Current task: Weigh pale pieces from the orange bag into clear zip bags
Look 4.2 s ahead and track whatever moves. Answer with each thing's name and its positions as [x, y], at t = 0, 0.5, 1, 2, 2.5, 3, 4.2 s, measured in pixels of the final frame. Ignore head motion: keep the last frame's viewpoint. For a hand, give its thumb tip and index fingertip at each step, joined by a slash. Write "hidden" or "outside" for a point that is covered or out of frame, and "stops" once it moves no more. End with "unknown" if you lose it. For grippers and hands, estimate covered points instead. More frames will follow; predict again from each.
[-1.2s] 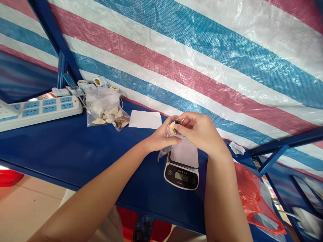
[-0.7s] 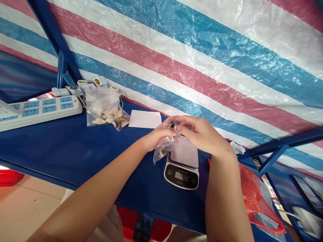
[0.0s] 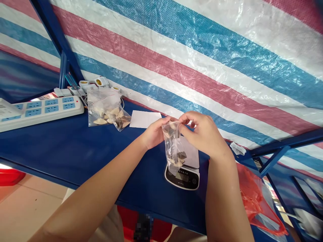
small clear zip bag: [174, 147] [166, 140] [170, 144] [171, 141] [171, 145] [171, 144] [167, 146]
left hand: [171, 116]/[179, 123] [175, 119]/[178, 117] [178, 137]/[183, 119] [179, 140]/[183, 124] [185, 133]/[185, 132] [183, 134]/[186, 130] [177, 133]/[180, 129]
right hand: [179, 125]/[179, 128] [178, 130]/[184, 134] [181, 131]/[181, 133] [179, 124]/[179, 120] [178, 120]/[176, 117] [185, 117]/[185, 113] [219, 116]/[217, 113]

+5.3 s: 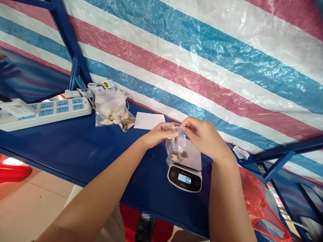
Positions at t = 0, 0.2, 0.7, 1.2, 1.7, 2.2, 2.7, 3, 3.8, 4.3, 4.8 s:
small clear zip bag: [176, 147] [176, 141] [168, 140] [176, 134] [193, 141] [194, 148] [200, 146] [200, 144] [192, 157] stops
bunch of pale dried slices: [177, 153] [176, 147] [165, 143] [173, 139] [190, 142] [195, 148] [196, 145] [195, 142] [189, 155] stops
left hand: [179, 133]/[174, 136] [175, 130]/[177, 127] [172, 125]/[170, 123] [175, 121]/[178, 121] [190, 135]/[186, 136] [194, 142]/[190, 145] [189, 137]/[186, 129] [188, 142]/[190, 132] [168, 127]/[169, 126] [169, 128]/[170, 127] [176, 131]/[170, 135]
right hand: [184, 128]/[182, 132] [184, 127]/[183, 130] [182, 127]/[185, 132] [189, 118]/[190, 122] [211, 148]/[212, 147] [212, 159]/[214, 158] [219, 159]/[222, 159] [215, 156]/[213, 158] unknown

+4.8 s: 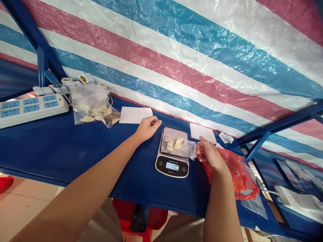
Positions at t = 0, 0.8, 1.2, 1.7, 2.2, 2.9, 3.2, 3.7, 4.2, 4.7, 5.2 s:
small clear zip bag: [179, 146] [177, 137] [174, 139] [171, 132] [165, 131] [161, 116] [137, 143] [144, 145] [163, 150] [165, 152] [173, 149]
bunch of pale dried slices: [177, 144] [175, 136] [173, 139] [189, 138] [192, 147] [192, 145] [194, 145] [194, 144] [174, 148] [171, 149] [169, 150]
left hand: [161, 122]/[156, 127] [168, 123]/[165, 129] [170, 123]/[166, 128] [164, 116]/[160, 123] [161, 111]/[155, 121] [147, 84]/[142, 99] [132, 123]/[129, 120] [149, 160]/[156, 137] [171, 158]/[171, 138] [174, 152]/[176, 137] [160, 134]/[155, 129]
right hand: [199, 136]/[198, 152] [191, 143]/[190, 145] [182, 144]/[180, 134] [193, 136]/[192, 133] [196, 143]/[192, 140] [195, 141]/[190, 135] [197, 141]/[193, 136] [198, 139]/[194, 134] [181, 145]/[185, 146] [173, 154]/[171, 152] [194, 140]/[188, 144]

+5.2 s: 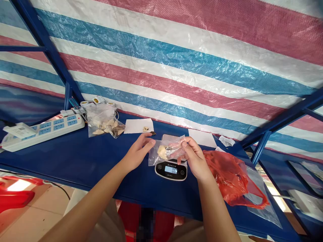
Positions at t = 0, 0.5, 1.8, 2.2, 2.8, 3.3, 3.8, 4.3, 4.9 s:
small clear zip bag: [167, 151] [166, 150] [175, 143] stops
bunch of pale dried slices: [163, 152] [163, 155] [167, 140] stops
long pale slice with dark edge: [152, 134] [152, 134] [152, 134] [152, 134] [146, 132] [165, 148] [195, 149] [187, 146] [175, 143]
left hand: [155, 139]/[153, 136] [166, 149]/[168, 150] [170, 138]/[167, 134] [148, 127]/[147, 128] [151, 133]/[151, 134] [170, 153]/[168, 148] [155, 136]/[156, 134] [159, 140]/[160, 141] [159, 141]/[160, 142]
right hand: [182, 142]/[179, 146] [182, 142]/[178, 146] [188, 140]/[184, 141] unknown

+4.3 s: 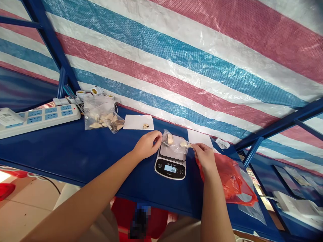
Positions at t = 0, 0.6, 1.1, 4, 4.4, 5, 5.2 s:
long pale slice with dark edge: [189, 147] [178, 142] [177, 146] hidden hidden hidden hidden
small pale chunk with dark spot: [146, 126] [146, 126] [146, 126] hidden [159, 133] [190, 142] [197, 146]
left hand: [161, 139]/[162, 140] [161, 139]/[162, 140] [161, 140]/[162, 141] [147, 132]/[150, 132] [154, 136]/[156, 136] [166, 146]/[168, 145] [158, 137]/[159, 136]

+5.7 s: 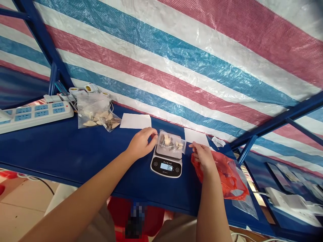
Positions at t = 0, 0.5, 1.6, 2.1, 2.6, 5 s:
right hand: [191, 142]/[189, 147] [191, 143]/[191, 147] [186, 144]/[188, 148] [181, 145]/[181, 144] [178, 147]/[181, 148] unknown

